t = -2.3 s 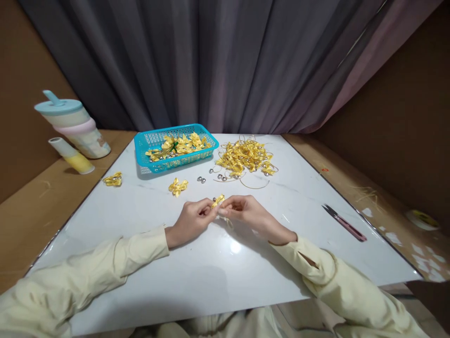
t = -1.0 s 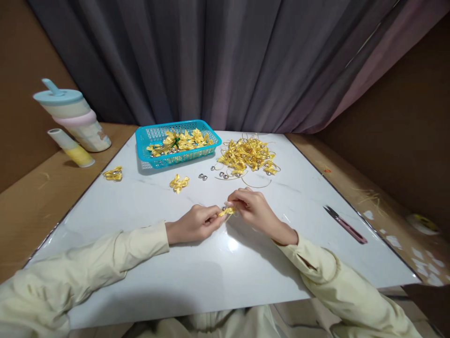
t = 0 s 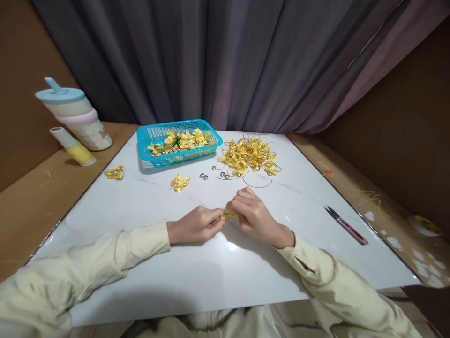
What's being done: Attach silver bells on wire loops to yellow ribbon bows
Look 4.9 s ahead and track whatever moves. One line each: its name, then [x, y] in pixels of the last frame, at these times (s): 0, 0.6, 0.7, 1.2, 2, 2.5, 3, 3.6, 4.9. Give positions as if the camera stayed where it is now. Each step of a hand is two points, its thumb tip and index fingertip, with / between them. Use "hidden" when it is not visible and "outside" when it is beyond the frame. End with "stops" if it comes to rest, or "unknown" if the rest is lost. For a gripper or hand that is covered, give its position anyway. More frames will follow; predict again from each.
yellow ribbon bow with silver bell and wire loop: [227, 215] [223, 203] [223, 203] [219, 198] [217, 196] [219, 195] [220, 194] [223, 193] [219, 192]
left hand: [222, 220]/[214, 228] [220, 210]/[215, 218] [219, 208]/[215, 216] [217, 204]/[211, 213] [217, 200]/[209, 211] [218, 200]/[212, 210] [220, 199]/[218, 207] [222, 196]/[217, 207] [220, 194]/[215, 204]
right hand: [239, 210]/[232, 217] [239, 208]/[232, 216] [233, 209]/[230, 217] [226, 203]/[230, 207] [220, 207]/[222, 205] [221, 212]/[220, 215] [220, 207]/[221, 218] [220, 207]/[222, 221] [221, 208]/[225, 204]

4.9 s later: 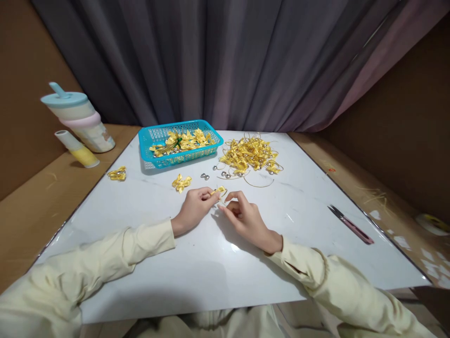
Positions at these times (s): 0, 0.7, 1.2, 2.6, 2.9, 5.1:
yellow ribbon bow with silver bell and wire loop: [220, 192] [220, 203] [225, 202] [226, 210] [227, 212] [235, 226]
needle with thin yellow thread: [221, 204] [221, 197] [221, 197] [249, 161] [246, 163] hidden
left hand: [221, 194]/[216, 204] [225, 205]/[215, 215] [226, 204]/[219, 215] [227, 212]/[217, 219] [226, 215]/[215, 221] [230, 227]/[219, 233]
right hand: [223, 207]/[226, 203] [223, 197]/[222, 179] [220, 197]/[214, 178] [253, 150]/[264, 135] [254, 151]/[266, 134] unknown

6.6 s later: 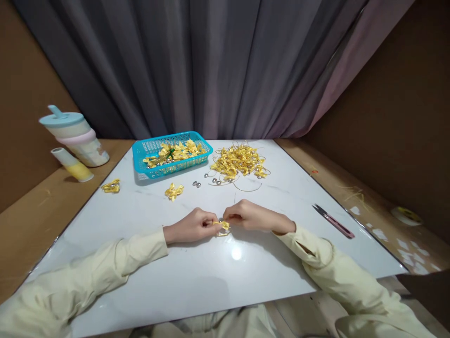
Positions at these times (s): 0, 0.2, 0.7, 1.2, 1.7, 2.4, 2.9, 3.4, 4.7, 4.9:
yellow ribbon bow with silver bell and wire loop: [223, 225] [220, 224] [217, 217] [209, 224] [212, 214] [207, 204] [205, 202] stops
pink thread snips with black blades: [335, 223] [335, 223] [335, 223] [335, 223] [326, 219] [318, 216] [322, 214] [308, 214] [192, 202] [194, 201]
needle with thin yellow thread: [234, 200] [235, 200] [220, 207] [216, 197] [227, 200] [220, 201] hidden hidden hidden hidden
left hand: [221, 227]/[211, 234] [219, 226]/[209, 232] [217, 214]/[209, 224] [218, 211]/[219, 216] [213, 200]/[218, 207] [206, 191]/[209, 197] stops
right hand: [234, 219]/[225, 226] [237, 216]/[230, 223] [235, 208]/[227, 215] [224, 198]/[219, 204] [259, 186]/[254, 182] [316, 215]/[313, 213] [325, 216]/[325, 223] [316, 207]/[317, 210] [207, 205]/[213, 212] [207, 205]/[212, 212]

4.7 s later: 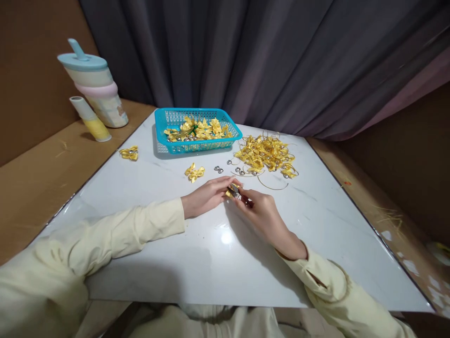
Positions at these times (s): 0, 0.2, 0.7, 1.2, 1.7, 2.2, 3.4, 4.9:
yellow ribbon bow with silver bell and wire loop: [231, 192] [230, 193] [230, 191] [234, 189] [237, 186] [237, 187] [235, 188] [223, 209]
pink thread snips with black blades: [240, 196] [242, 196] [243, 196] [247, 193] [245, 192] [244, 192] [346, 219] [380, 233]
left hand: [235, 178]/[242, 185] [236, 179]/[241, 186] [237, 178]/[242, 186] [233, 181]/[232, 186] [233, 183]/[231, 187] [233, 185]/[230, 189] [222, 184]/[219, 194] [227, 216]/[222, 206]
right hand: [235, 197]/[238, 205] [235, 197]/[238, 205] [237, 196]/[234, 197] [238, 195]/[237, 195] [238, 196]/[237, 184] [238, 196]/[237, 185] [345, 219]/[339, 219] [237, 193]/[235, 197]

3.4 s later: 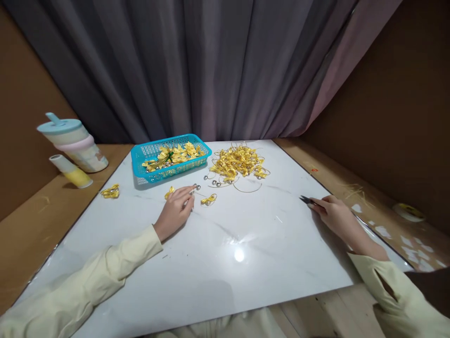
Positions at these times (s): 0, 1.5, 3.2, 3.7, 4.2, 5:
yellow ribbon bow with silver bell and wire loop: [208, 200] [196, 222] [243, 192] [282, 138] [324, 77] hidden
needle with thin yellow thread: [199, 194] hidden hidden hidden hidden [204, 227]
left hand: [195, 199]/[195, 209] [204, 227]/[199, 220] [204, 233]/[203, 239] [205, 242]/[201, 241] [193, 249]/[202, 250] [201, 242]/[194, 254]
right hand: [313, 203]/[311, 205] [201, 204]/[203, 208] [251, 194]/[249, 198] unknown

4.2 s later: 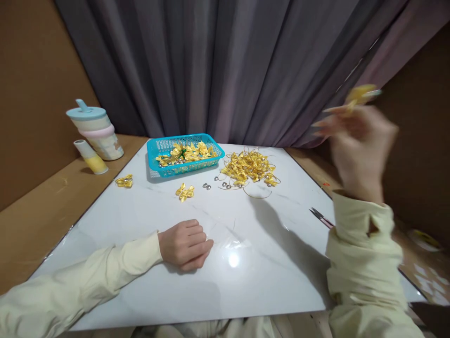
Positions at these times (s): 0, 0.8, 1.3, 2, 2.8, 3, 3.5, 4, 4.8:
needle with thin yellow thread: hidden [215, 228] [220, 241] [228, 224] [252, 248] [256, 248] [248, 245] [246, 242] [237, 227]
left hand: [205, 248]/[213, 251] [212, 243]/[203, 254] [210, 236]/[200, 248] [218, 237]/[210, 240] [244, 242]/[242, 257] [253, 243]/[250, 258] [263, 248]/[251, 247] [263, 247]/[249, 236] [242, 233]/[238, 238]
right hand: [318, 126]/[317, 115] [233, 200]/[243, 207] [232, 234]/[228, 222] [239, 211]/[243, 211] [265, 244]/[259, 245] [269, 252]/[259, 258] [247, 250]/[240, 248] [247, 253]/[241, 247] [237, 220]/[248, 234]

